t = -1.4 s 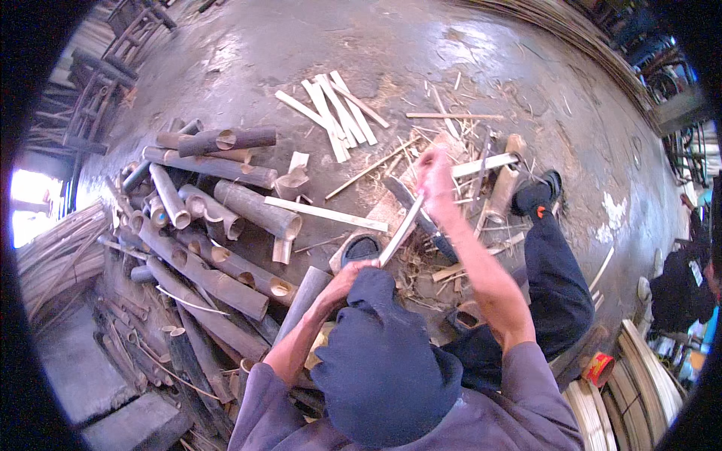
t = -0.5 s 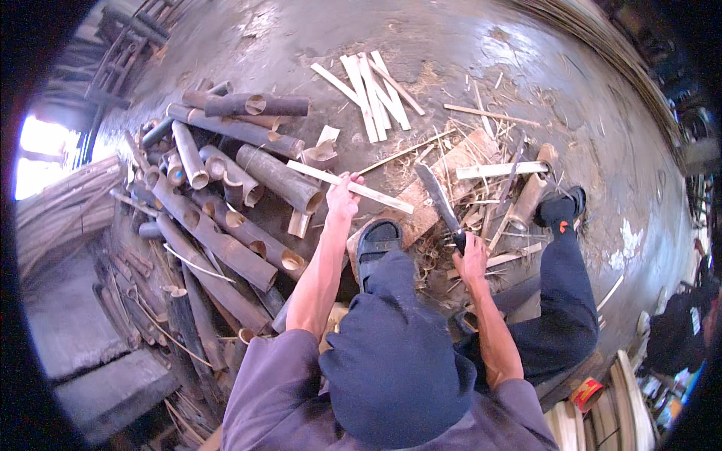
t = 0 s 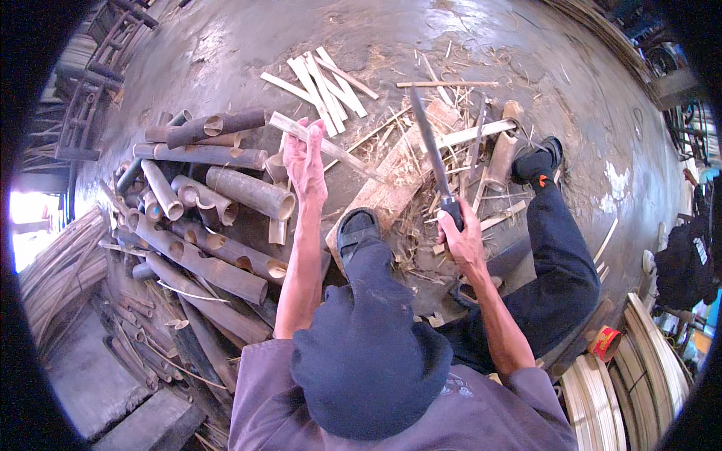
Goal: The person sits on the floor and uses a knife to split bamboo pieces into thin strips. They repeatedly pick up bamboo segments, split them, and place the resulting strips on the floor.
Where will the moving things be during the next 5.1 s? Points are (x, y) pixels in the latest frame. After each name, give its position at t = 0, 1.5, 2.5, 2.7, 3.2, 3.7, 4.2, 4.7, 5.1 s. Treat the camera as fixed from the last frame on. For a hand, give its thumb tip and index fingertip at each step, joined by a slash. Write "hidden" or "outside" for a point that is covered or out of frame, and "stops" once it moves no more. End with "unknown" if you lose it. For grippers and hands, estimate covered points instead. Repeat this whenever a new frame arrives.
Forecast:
large knife with black handle: (434, 158) (437, 158) (444, 136) (441, 135) (432, 140) (446, 137) (440, 144) (405, 174) (380, 188)
pale bamboo strip: (329, 148) (418, 169) (428, 149) (430, 156) (387, 158) (457, 163) (452, 162) (396, 173) (339, 187)
left hand: (315, 129)/(307, 120) (415, 162)/(433, 161) (419, 151)/(437, 165) (430, 158)/(439, 169) (379, 150)/(386, 147) (454, 164)/(424, 176) (439, 160)/(426, 166) (353, 173)/(373, 174) (302, 172)/(320, 177)
right hand: (441, 216)/(445, 200) (456, 191)/(432, 225) (449, 201)/(441, 164) (448, 202)/(446, 168) (437, 199)/(439, 178) (436, 201)/(445, 167) (429, 199)/(440, 165) (402, 223)/(402, 209) (381, 222)/(381, 218)

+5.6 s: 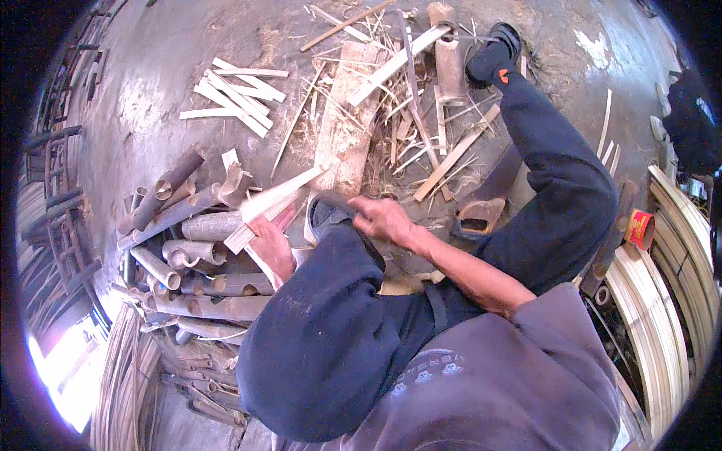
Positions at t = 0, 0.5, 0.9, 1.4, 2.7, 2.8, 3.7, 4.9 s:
large knife with black handle: (336, 203) (361, 177) (382, 172) (387, 171) (460, 151) (453, 141) (337, 110) (289, 137)
pale bamboo strip: (276, 205) (277, 198) (246, 143) (192, 123) (197, 128) stops
wide bamboo slat with a dark outer side: (398, 63) (398, 63) (398, 63) (398, 63) (397, 72) (370, 82) (281, 150) (310, 169)
left hand: (245, 207)/(266, 200) (245, 197)/(264, 189) (299, 148)/(302, 143) (222, 126)/(217, 128) (371, 103)/(378, 113) (341, 131)/(356, 135) (286, 134)/(285, 122) (327, 162)/(321, 150)
right hand: (360, 216)/(362, 206) (381, 207)/(385, 206) (393, 198)/(389, 195) (397, 196)/(396, 194) (451, 171)/(450, 168) (444, 163)/(442, 159) (376, 181)/(364, 135) (346, 210)/(324, 154)

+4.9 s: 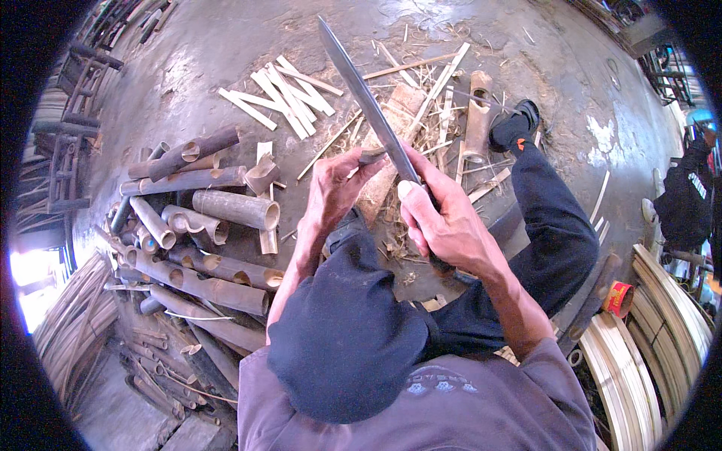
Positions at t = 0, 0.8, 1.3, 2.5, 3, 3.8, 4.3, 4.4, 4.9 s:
large knife with black handle: (378, 124) (379, 109) (353, 101) (437, 172) (321, 172) (352, 174) (377, 132) (358, 139) (344, 155)
wide bamboo slat with a dark outer side: (371, 161) (371, 136) (365, 138) (325, 145) (347, 154) (336, 144) (314, 133) (326, 135) (339, 188)
left hand: (381, 164)/(378, 153) (380, 153)/(372, 126) (363, 120)/(353, 119) (278, 117)/(280, 109) (272, 144)/(288, 151) (256, 131)/(278, 134) (329, 139)/(331, 137) (335, 152)/(336, 151) (342, 216)/(346, 199)
right hand: (405, 190)/(395, 149) (399, 185)/(398, 131) (405, 143)/(401, 105) (429, 185)/(438, 155) (347, 219)/(350, 208) (370, 216)/(374, 209) (408, 177)/(414, 162) (401, 171)/(401, 157) (393, 173)/(394, 166)

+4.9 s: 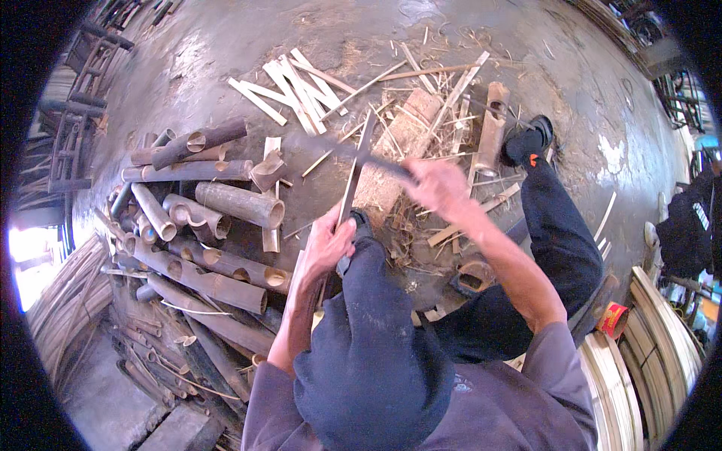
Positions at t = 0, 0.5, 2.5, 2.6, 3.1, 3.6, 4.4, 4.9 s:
large knife with black handle: (359, 157) (448, 93) (343, 189) (350, 178) (354, 139) (336, 192) (351, 185) (478, 126)
wide bamboo slat with a dark outer side: (351, 192) (342, 231) (333, 207) (334, 210) (315, 219) (336, 165) (362, 167) (355, 203)
left hand: (352, 222)/(358, 203) (335, 267)/(339, 245) (342, 235)/(346, 221) (342, 240)/(347, 223) (342, 219)/(353, 203) (339, 199)/(340, 197) (360, 226)/(364, 209) (344, 269)/(347, 244)
right hand: (408, 180)/(408, 172) (473, 136)/(475, 136) (392, 196)/(400, 184) (402, 186)/(408, 175) (394, 175)/(401, 166) (388, 199)/(394, 192) (404, 183)/(411, 173) (471, 141)/(481, 143)

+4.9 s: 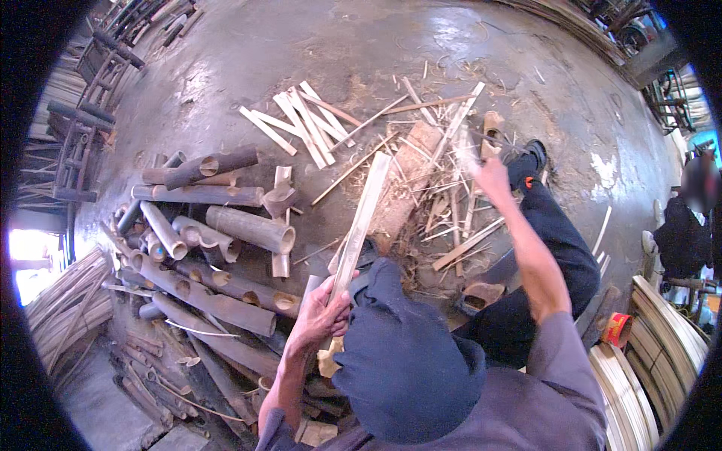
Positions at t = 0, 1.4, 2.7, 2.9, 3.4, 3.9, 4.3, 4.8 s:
large knife with black handle: (467, 156) (427, 178) (422, 198) (422, 196) (415, 180) (398, 173) (340, 194) (344, 234)
wide bamboo slat with a dark outer side: (359, 231) (377, 187) (407, 215) (407, 216) (407, 210) (398, 208) (371, 218) (360, 214)
left hand: (351, 293)/(352, 270) (389, 200)/(385, 181) (411, 229)/(408, 205) (413, 230)/(410, 206) (406, 220)/(410, 200) (398, 215)/(397, 201) (347, 214)/(350, 232) (298, 213)/(309, 224)
right hand: (462, 170)/(471, 171) (438, 242)/(438, 194) (448, 238)/(426, 219) (443, 243)/(428, 221) (431, 249)/(423, 213) (417, 247)/(413, 208) (376, 251)/(382, 232) (372, 262)/(374, 267)

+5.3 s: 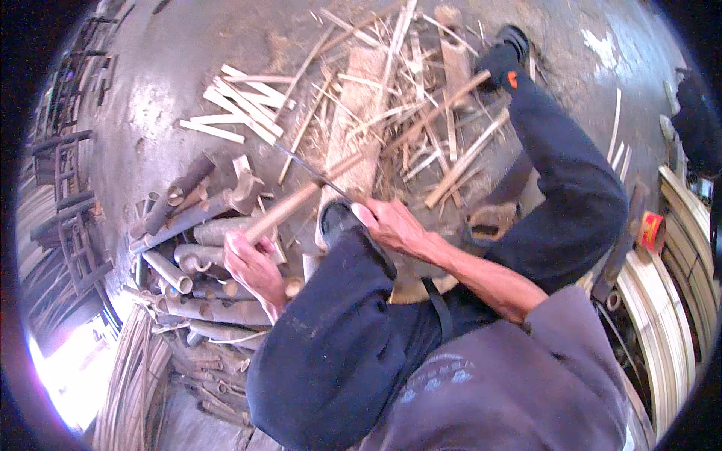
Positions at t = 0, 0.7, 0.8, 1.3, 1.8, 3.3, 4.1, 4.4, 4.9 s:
large knife with black handle: (318, 175) (337, 207) (378, 171) (385, 191) (338, 147) (341, 159) (335, 141) (332, 134) (304, 134)
wide bamboo slat with a dark outer side: (296, 200) (304, 198) (306, 197) (290, 189) (313, 164) (360, 160) (364, 158) (363, 156) (351, 148)
left hand: (236, 235)/(257, 242) (240, 233)/(260, 242) (238, 232)/(259, 240) (252, 186)/(246, 170) (336, 159)/(332, 148) (373, 170)/(365, 150) (372, 171)/(364, 155) (368, 163)/(358, 146) (353, 183)/(325, 147)
right hand: (355, 221)/(362, 222) (381, 211)/(385, 211) (387, 199)/(393, 203) (401, 197)/(401, 200) (384, 196)/(369, 158) (380, 210)/(366, 180) (386, 224)/(370, 179) (381, 208)/(365, 169) (362, 212)/(344, 171)

